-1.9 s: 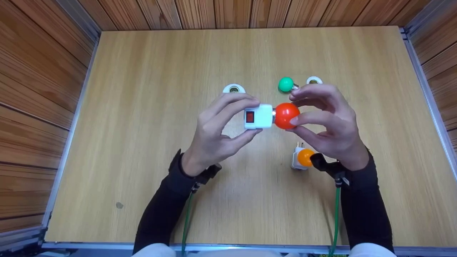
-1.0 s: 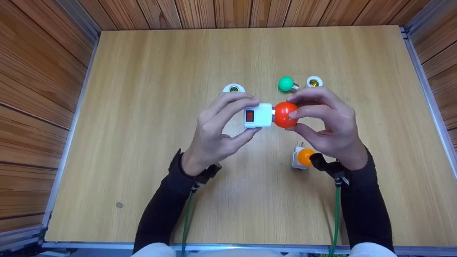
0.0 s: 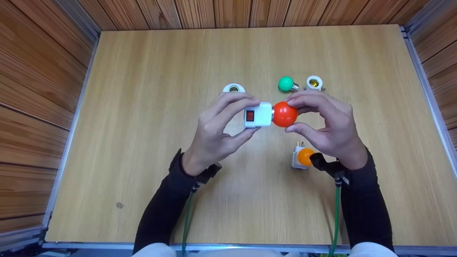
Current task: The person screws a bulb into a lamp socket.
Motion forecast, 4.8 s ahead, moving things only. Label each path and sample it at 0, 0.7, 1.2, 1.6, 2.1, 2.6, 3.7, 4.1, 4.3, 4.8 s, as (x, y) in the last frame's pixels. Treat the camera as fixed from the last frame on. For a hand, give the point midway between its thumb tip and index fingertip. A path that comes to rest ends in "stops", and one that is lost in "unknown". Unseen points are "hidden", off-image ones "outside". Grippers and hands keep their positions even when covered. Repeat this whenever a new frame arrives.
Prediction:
red bulb: (284, 114) (285, 113) (285, 114) (284, 114) (283, 110) (288, 112) (281, 124) (280, 120) (281, 118) (276, 122)
white socket with red switch: (258, 115) (257, 113) (258, 114) (258, 113) (257, 112) (260, 114) (258, 128) stops
left hand: (262, 114) (262, 112) (262, 113) (263, 112) (262, 110) (265, 114) (267, 127) stops
right hand: (293, 118) (290, 123) (291, 122) (290, 119) (289, 114) (292, 116) (285, 131) (285, 128) (290, 126) (323, 95)

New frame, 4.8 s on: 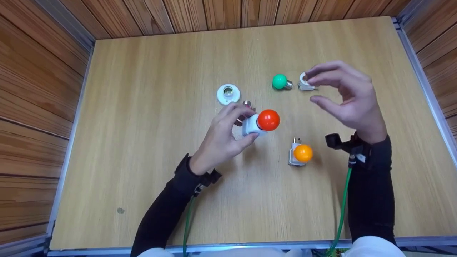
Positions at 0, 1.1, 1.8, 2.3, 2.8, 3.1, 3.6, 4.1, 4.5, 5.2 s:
red bulb: (268, 120) (279, 150) (279, 154) stops
white socket with red switch: (252, 126) (271, 153) (272, 159) stops
pink bulb: (247, 109) (247, 109) (247, 109) (247, 109) (248, 112) (248, 112) (250, 113) (251, 105) (245, 98) (246, 98)
white plug-in socket with flared rim: (306, 82) (306, 82) (309, 80) (309, 80) (309, 80) (313, 77) (312, 75) (314, 74) (310, 70) (289, 78)
left hand: (259, 125) (277, 154) (276, 157) (264, 136) (254, 112) (253, 110) (252, 112) (255, 107) (250, 99) (249, 98)
right hand: (313, 91) (316, 77) (312, 82) (313, 82) (308, 83) (310, 80) (310, 78) (310, 78) (311, 74) (297, 78)

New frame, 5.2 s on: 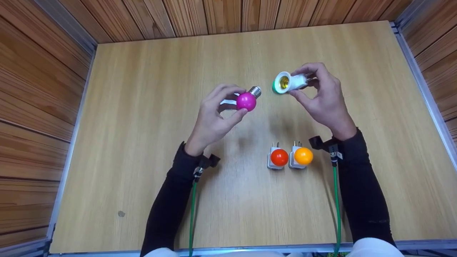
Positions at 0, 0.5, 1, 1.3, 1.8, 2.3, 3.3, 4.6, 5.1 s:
white plug-in socket with flared rim: (289, 83) (279, 94) (276, 98) stops
right hand: (298, 82) (285, 93) (280, 97) stops

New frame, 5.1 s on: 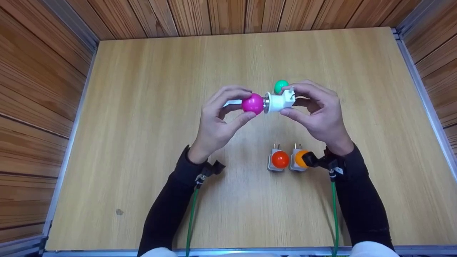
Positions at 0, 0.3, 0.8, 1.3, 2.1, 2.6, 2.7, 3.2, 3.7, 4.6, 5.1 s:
left hand: (256, 105) (256, 105) (259, 109) (258, 109) (258, 107) (258, 108) (258, 109) (260, 114) (259, 110) stops

